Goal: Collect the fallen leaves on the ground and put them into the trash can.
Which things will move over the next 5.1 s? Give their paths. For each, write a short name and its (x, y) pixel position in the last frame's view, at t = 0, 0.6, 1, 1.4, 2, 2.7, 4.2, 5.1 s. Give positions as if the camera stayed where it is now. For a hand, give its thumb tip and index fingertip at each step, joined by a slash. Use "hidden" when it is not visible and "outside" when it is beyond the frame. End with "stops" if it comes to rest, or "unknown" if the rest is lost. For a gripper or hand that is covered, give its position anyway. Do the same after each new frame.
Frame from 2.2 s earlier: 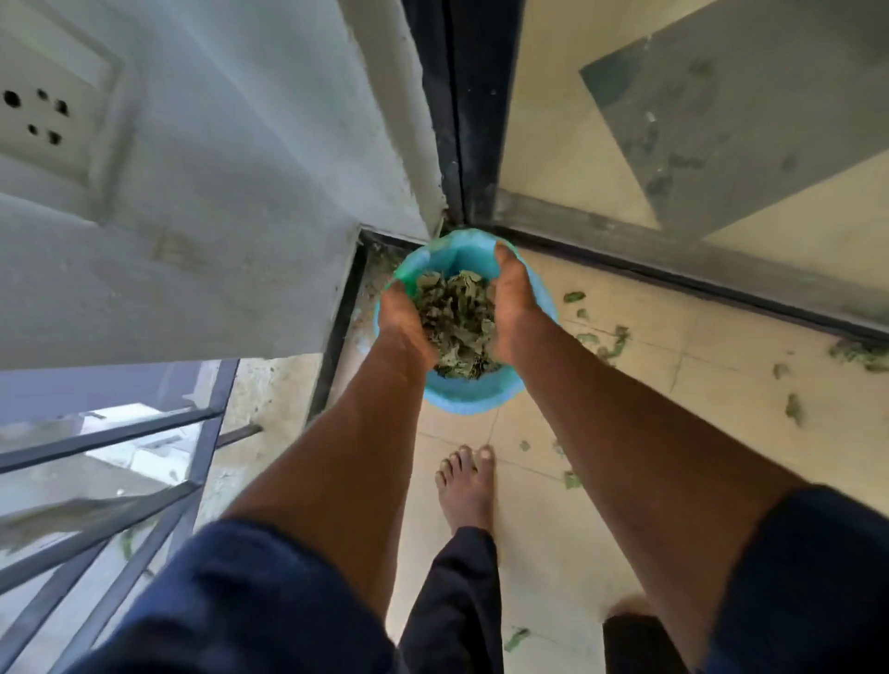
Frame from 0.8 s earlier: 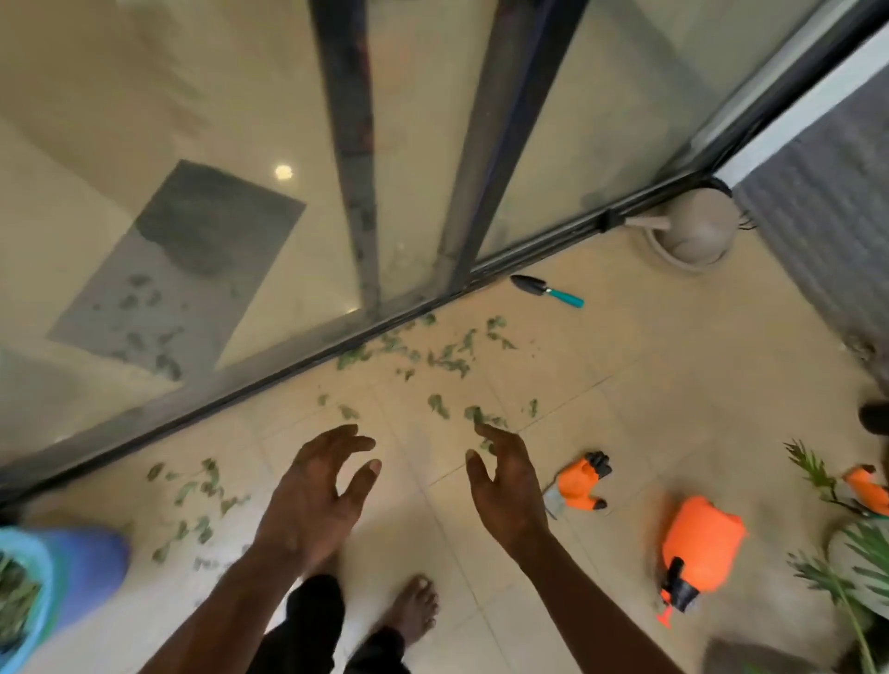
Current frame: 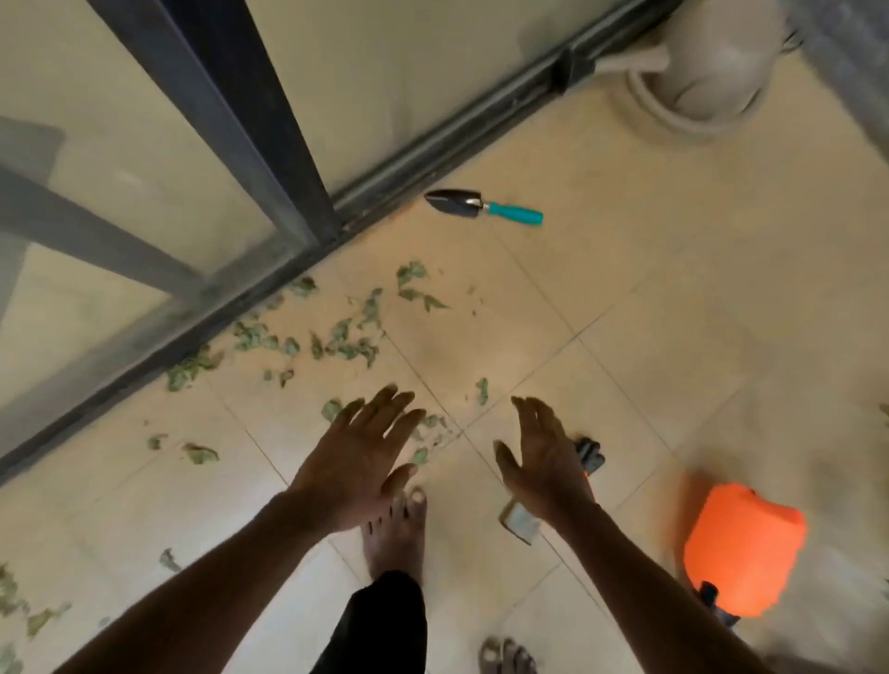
bunch of dried green leaves: (364, 341) (371, 358) (388, 356) (375, 361) (374, 362) (357, 341) (361, 367) (342, 368)
left hand: (413, 467)/(416, 411) (457, 410)/(470, 374) (404, 372)/(395, 334) (466, 489)/(473, 440) (455, 391)/(445, 349) (397, 383)/(374, 348) (359, 415)/(347, 375) (439, 505)/(454, 456)
right hand: (500, 444)/(518, 402) (481, 396)/(503, 367) (407, 388)/(418, 346) (472, 382)/(480, 351) (476, 378)/(485, 349) (469, 329)/(497, 299) (359, 342)/(360, 307) (398, 335)/(406, 304)

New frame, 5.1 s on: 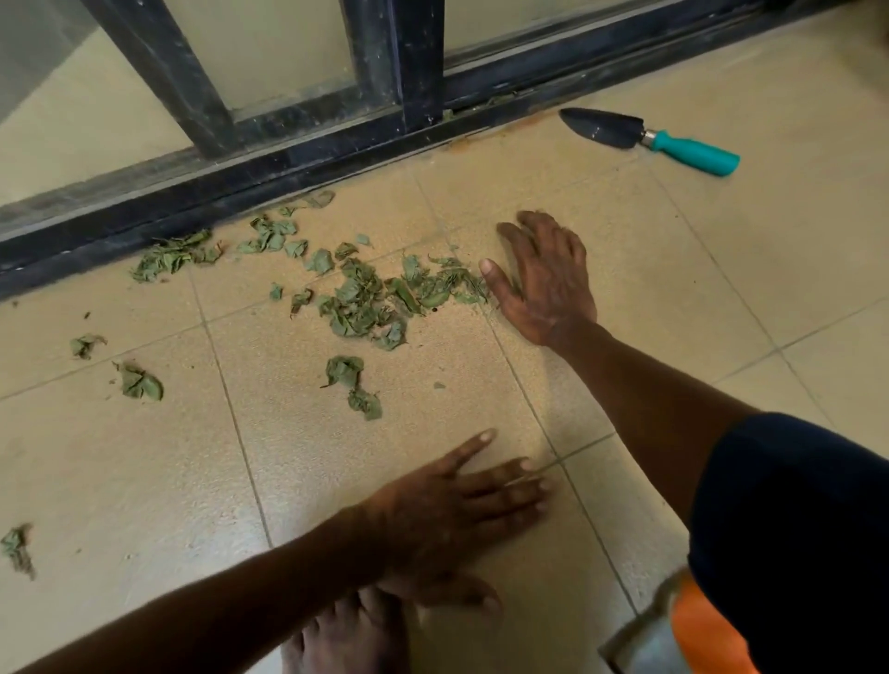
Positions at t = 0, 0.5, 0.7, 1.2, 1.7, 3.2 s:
bunch of dried green leaves: (389, 296) (389, 296) (385, 300) (418, 301) (424, 315) (530, 262)
left hand: (496, 579)/(541, 489) (360, 376)/(298, 324) (370, 335)/(306, 297) (371, 255)/(333, 216) (442, 244)/(436, 199) (496, 334)/(443, 245)
right hand: (488, 261)/(507, 227) (488, 261)/(507, 226) (500, 253)/(509, 227) (429, 287)/(459, 245) (454, 275)/(464, 246) (547, 207)/(525, 228)

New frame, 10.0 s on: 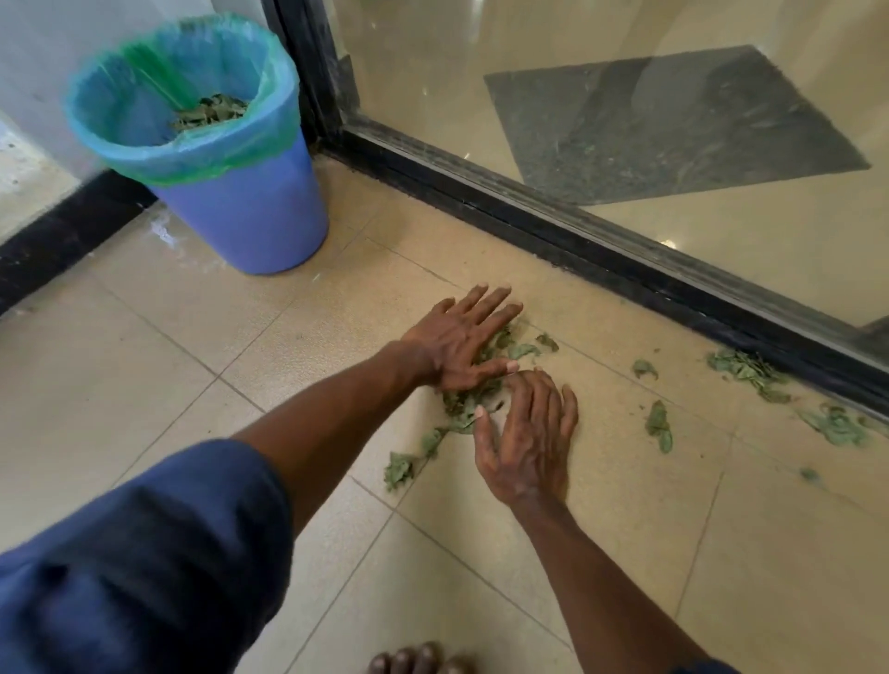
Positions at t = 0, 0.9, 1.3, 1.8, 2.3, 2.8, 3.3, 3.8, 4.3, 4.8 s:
bunch of dried green leaves: (475, 386) (461, 404) (437, 407) (439, 385) (171, 87) (170, 104) hidden hidden hidden hidden
bunch of dried green leaves: (747, 370) (747, 370) (747, 370) (747, 370) (747, 370) (747, 370) (747, 370) (747, 370) (747, 370) (662, 441)
left hand: (514, 360)/(515, 302) (417, 454)/(401, 398) (400, 424)/(379, 386) (364, 361)/(388, 351) (67, 22)/(137, 52) outside/(94, 30) (401, 450)/(355, 397) (521, 410)/(483, 345) (655, 515)/(649, 429) (697, 510)/(681, 427)
right hand: (485, 410)/(518, 380) (450, 427)/(498, 370) (415, 412)/(430, 395) (431, 344)/(431, 370) (161, 27)/(138, 46) outside (514, 435)/(522, 391) (670, 493)/(702, 445) (700, 529)/(736, 470) (778, 550)/(863, 529)

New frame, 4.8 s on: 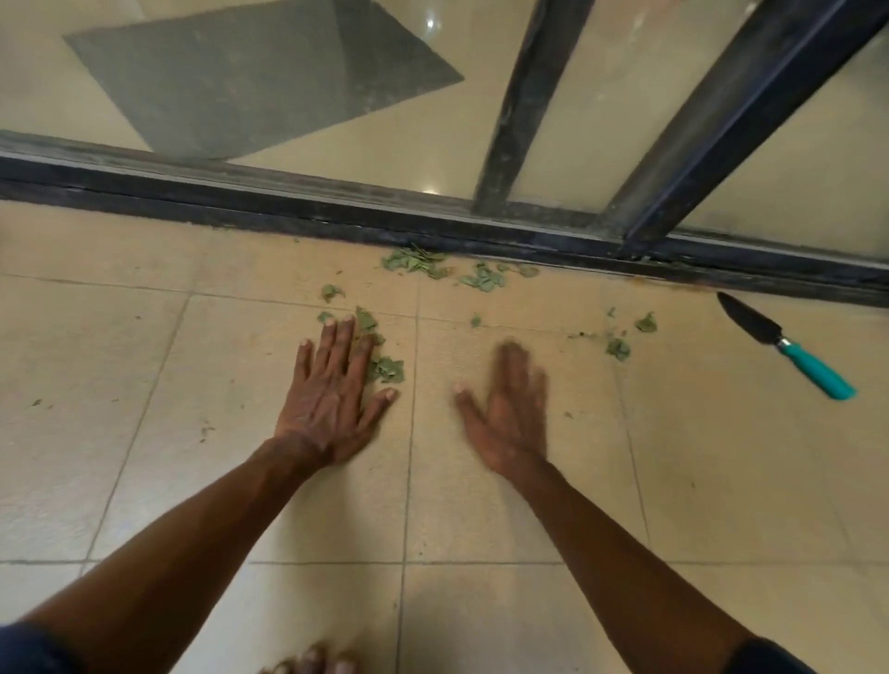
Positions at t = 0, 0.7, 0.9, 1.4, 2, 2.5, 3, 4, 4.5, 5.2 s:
bunch of dried green leaves: (378, 347) (431, 357) (436, 363) (412, 352) (398, 330) (394, 341) (394, 332) (391, 327) (440, 328) outside
left hand: (392, 387)/(366, 327) (424, 370)/(408, 319) (410, 359)/(390, 312) (372, 344)/(346, 301) (371, 339)/(344, 297) (364, 333)/(331, 290) (359, 327)/(325, 286) (354, 379)/(341, 314) (402, 298)/(421, 293) outside
right hand: (460, 386)/(506, 341) (470, 367)/(491, 323) (514, 371)/(566, 352) (480, 280)/(504, 270) (418, 267)/(407, 259) (343, 276)/(316, 257) (400, 291)/(414, 264) (369, 301)/(377, 320) (463, 290)/(424, 302) outside

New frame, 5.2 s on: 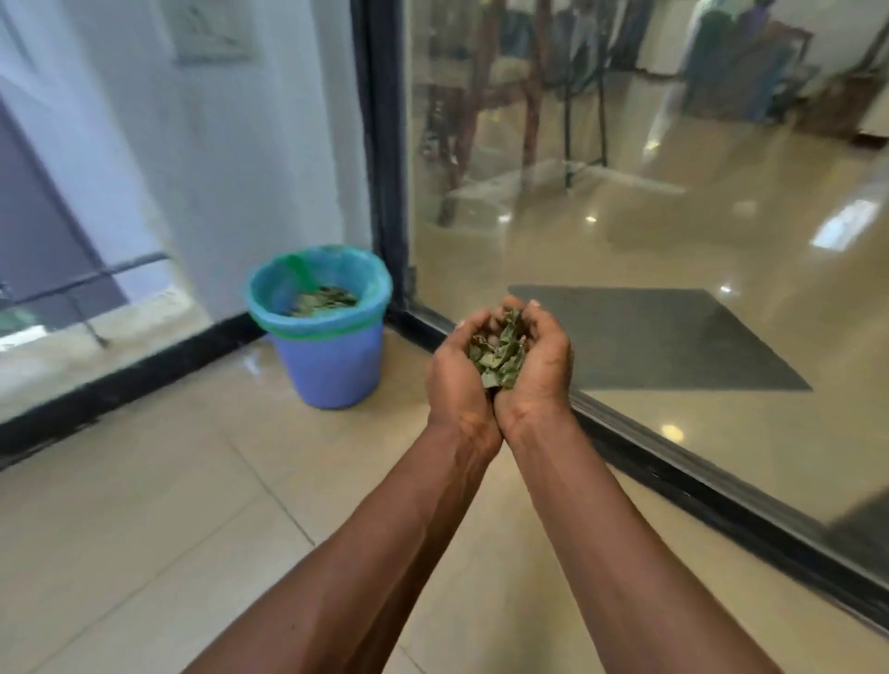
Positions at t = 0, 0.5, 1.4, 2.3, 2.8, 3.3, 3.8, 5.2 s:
bunch of dried green leaves: (499, 350) (314, 280) (334, 322) hidden hidden hidden hidden hidden
small bunch of leaf scraps: hidden hidden (650, 604) (727, 662) outside (644, 647) outside outside
left hand: (495, 322)/(505, 312) (268, 244)/(301, 251) (540, 584)/(521, 529) (702, 613)/(678, 538) outside/(745, 624) (631, 598)/(605, 546) (638, 608)/(611, 554) outside/(710, 662)
right hand: (519, 311)/(500, 305) (356, 223)/(332, 243) (701, 615)/(712, 590) outside outside (615, 665)/(631, 605) (647, 654)/outside outside

